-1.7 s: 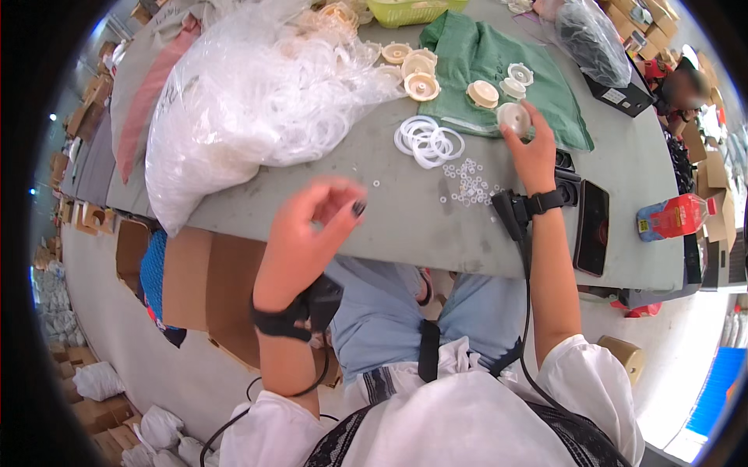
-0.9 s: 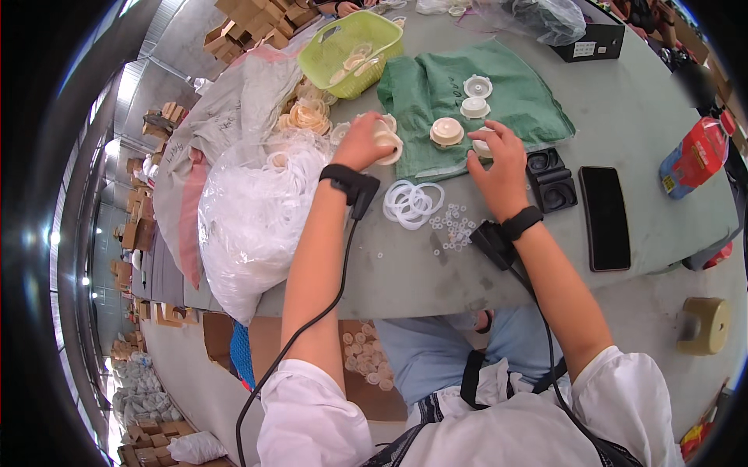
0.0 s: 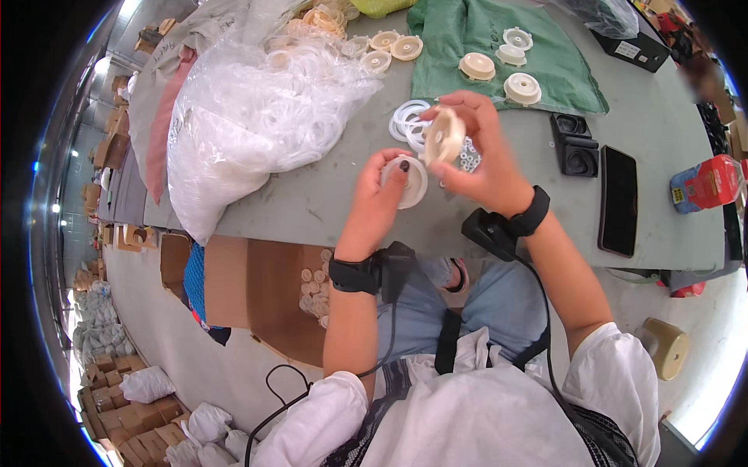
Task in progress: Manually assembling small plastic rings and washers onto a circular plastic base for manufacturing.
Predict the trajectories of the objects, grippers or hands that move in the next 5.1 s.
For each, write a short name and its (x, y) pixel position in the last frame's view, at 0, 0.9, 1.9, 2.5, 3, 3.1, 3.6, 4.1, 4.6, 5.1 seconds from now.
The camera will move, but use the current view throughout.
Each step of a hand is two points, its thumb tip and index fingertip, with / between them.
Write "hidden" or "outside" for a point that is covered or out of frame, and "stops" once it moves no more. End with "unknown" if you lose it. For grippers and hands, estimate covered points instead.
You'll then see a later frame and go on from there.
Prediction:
beige round plastic base: (444, 138) (425, 176) (425, 176) (425, 176) (425, 176) (425, 176) (425, 176) (425, 176) (423, 178) (434, 179)
off-white round plastic base: (404, 182) (391, 202) (398, 211) stops
translucent white plastic ring: hidden (440, 125) (415, 172) (424, 175) (423, 172) (423, 172) (425, 172) (426, 175) (425, 177) hidden
left hand: (403, 163)/(412, 157) (408, 213)/(387, 174) (400, 180)/(391, 157) (403, 184)/(399, 176) (397, 174)/(398, 161) (398, 172)/(400, 162) (403, 172)/(397, 171) (403, 170)/(396, 167) (420, 195)/(411, 165) (413, 164)/(405, 143)
right hand: (429, 170)/(434, 111) (451, 144)/(451, 129) (433, 174)/(431, 157) (443, 172)/(448, 164) (441, 161)/(444, 155) (440, 160)/(443, 154) (437, 154)/(440, 151) (442, 154)/(442, 148) (447, 153)/(445, 140) (455, 131)/(457, 123)

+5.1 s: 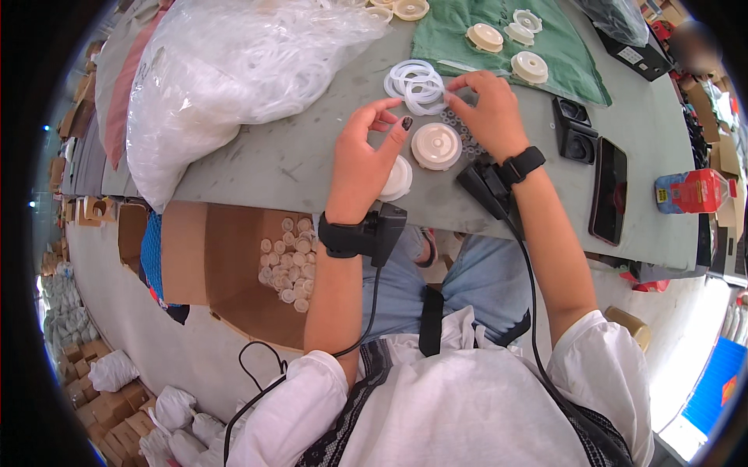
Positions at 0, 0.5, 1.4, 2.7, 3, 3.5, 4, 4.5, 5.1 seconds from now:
beige round plastic base: (436, 146) (436, 146) (436, 146) (436, 146) (436, 146) (436, 146) (436, 146) (436, 146) (444, 114)
translucent white plastic ring: (428, 93) (446, 82) (423, 122) (387, 170) stops
left hand: (407, 125)/(399, 103) (412, 106)/(392, 75) (405, 123)/(407, 111) (366, 189)/(361, 172) (364, 184)/(360, 165) (362, 172)/(366, 152) (360, 155)/(363, 149) (365, 144)/(360, 148) (395, 193)/(377, 153)
right hand: (452, 98)/(454, 90) (467, 73)/(471, 68) (437, 108)/(438, 86) (408, 186)/(411, 163) (414, 180)/(416, 152) (416, 165)/(416, 152) (411, 146)/(408, 128) (411, 143)/(413, 137) (438, 143)/(454, 113)

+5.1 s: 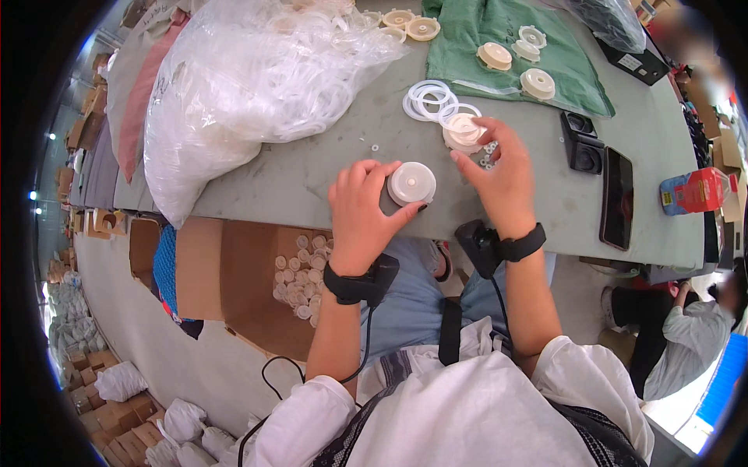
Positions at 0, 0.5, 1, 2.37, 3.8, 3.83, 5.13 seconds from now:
beige round plastic base: (464, 133) (506, 123) (451, 141) (306, 161) stops
off-white round plastic base: (411, 183) (407, 176) (382, 164) hidden hidden hidden hidden
off-white round plastic base: hidden hidden hidden hidden (458, 34) (460, 33) (412, 47)
off-white round plastic base: hidden hidden hidden hidden (483, 58) (485, 56) (444, 58)
beige round plastic base: hidden hidden hidden hidden (498, 85) (499, 84) (513, 80)
translucent white plastic ring: (411, 183) (407, 176) (382, 164) hidden hidden hidden hidden
translucent white plastic ring: (460, 119) (490, 116) (478, 116) stops
left hand: (417, 208)/(400, 170) (409, 196)/(392, 161) (396, 176)/(359, 134) (334, 174)/(292, 143) (334, 163)/(283, 138) (337, 161)/(285, 134) (421, 62)/(415, 43)
right hand: (457, 160)/(471, 131) (501, 138)/(517, 83) (448, 167)/(465, 101) (422, 56)/(409, 39) (472, 48)/(467, 44) (475, 48)/(469, 45) (523, 30)/(493, 49)

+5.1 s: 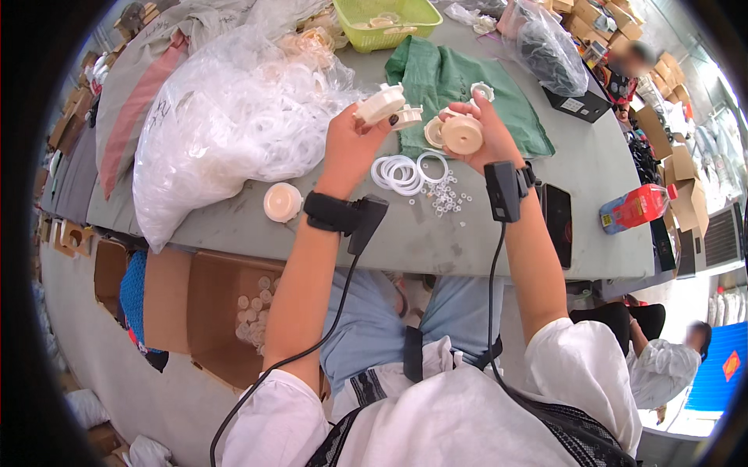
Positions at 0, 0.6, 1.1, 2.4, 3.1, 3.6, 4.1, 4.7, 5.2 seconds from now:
off-white round plastic base: (380, 105) (355, 186) stops
off-white round plastic base: (406, 117) (379, 223) (365, 228) (397, 175) (458, 100) stops
beige round plastic base: (462, 134) (422, 224) (406, 213) (504, 134) (509, 136) (508, 136) (503, 132) stops
beige round plastic base: (436, 132) (441, 133) (441, 133) (441, 133) (433, 137) (408, 137) (393, 246) (396, 228) (403, 219)
translucent white plastic ring: (432, 167) (432, 167) (432, 167) (432, 167) (432, 167) (432, 167) (426, 167) (424, 148) (401, 216)
left hand: (387, 120)/(383, 103) (362, 208)/(368, 207) (359, 220)/(348, 214) (410, 194)/(392, 150) (440, 136)/(430, 107) (404, 145)/(411, 126) (387, 260)/(398, 213) (392, 246)/(375, 212) (371, 237)/(360, 211)
right hand: (472, 91)/(447, 107) (411, 184)/(416, 208) (408, 197)/(413, 200) (500, 125)/(521, 110) (504, 126)/(508, 123) (500, 124)/(501, 121) (438, 165)/(442, 155) (433, 156)/(437, 150) (414, 212)/(406, 202)

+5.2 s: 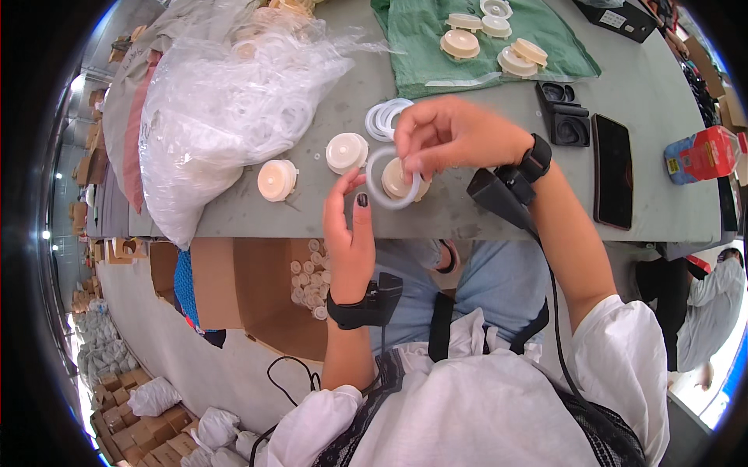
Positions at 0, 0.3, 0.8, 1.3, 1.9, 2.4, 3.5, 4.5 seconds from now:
translucent white plastic ring: (393, 177) (402, 187) (407, 173) (404, 171) (406, 175) (406, 175) (406, 175) (413, 172)
left hand: (375, 202)/(360, 173) (382, 196)/(370, 176) (383, 180)/(377, 173) (378, 172)/(376, 157) (379, 175)/(375, 157) (514, 215)/(452, 147) (470, 196)/(467, 172) (425, 198)/(399, 155)
right hand: (411, 168)/(402, 156) (413, 182)/(405, 168) (421, 165)/(422, 156) (417, 153)/(417, 149) (406, 118)/(421, 117) (446, 58)/(455, 69) (415, 69)/(427, 66) (433, 163)/(437, 157)

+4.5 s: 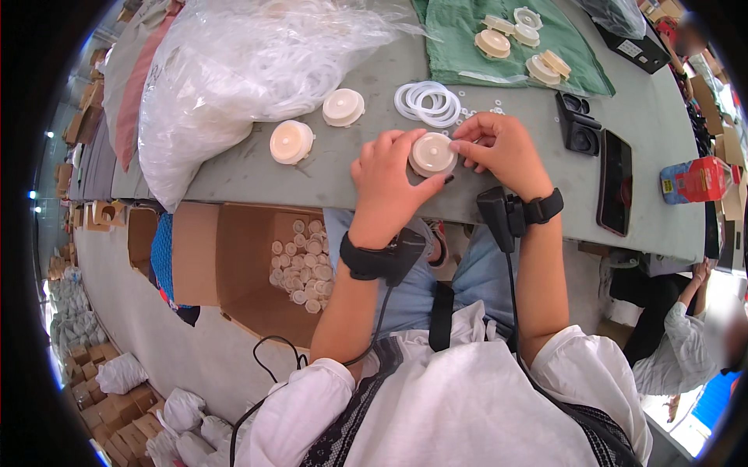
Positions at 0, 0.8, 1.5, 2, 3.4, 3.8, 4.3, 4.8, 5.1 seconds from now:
off-white round plastic base: (342, 107) (342, 107) (342, 107) (357, 104) (399, 171) stops
beige round plastic base: (432, 155) (387, 157) hidden hidden (308, 163) stops
translucent white plastic ring: (432, 155) (388, 157) hidden hidden hidden hidden hidden hidden hidden
translucent white plastic ring: hidden hidden (434, 100) (428, 92) (399, 166) stops
left hand: (441, 181)/(422, 136) (401, 176)/(372, 140) (349, 131)/(320, 98) (359, 122)/(343, 92) (384, 175)/(379, 156) (381, 188)/(375, 164) (376, 191)/(374, 165) stops
right hand: (455, 148)/(458, 144) (457, 131)/(459, 127) (435, 101)/(440, 79) (444, 88)/(447, 83) (415, 164)/(408, 142) (417, 165)/(414, 155) (419, 159)/(415, 154) (420, 165)/(403, 155) (416, 158)/(405, 153)

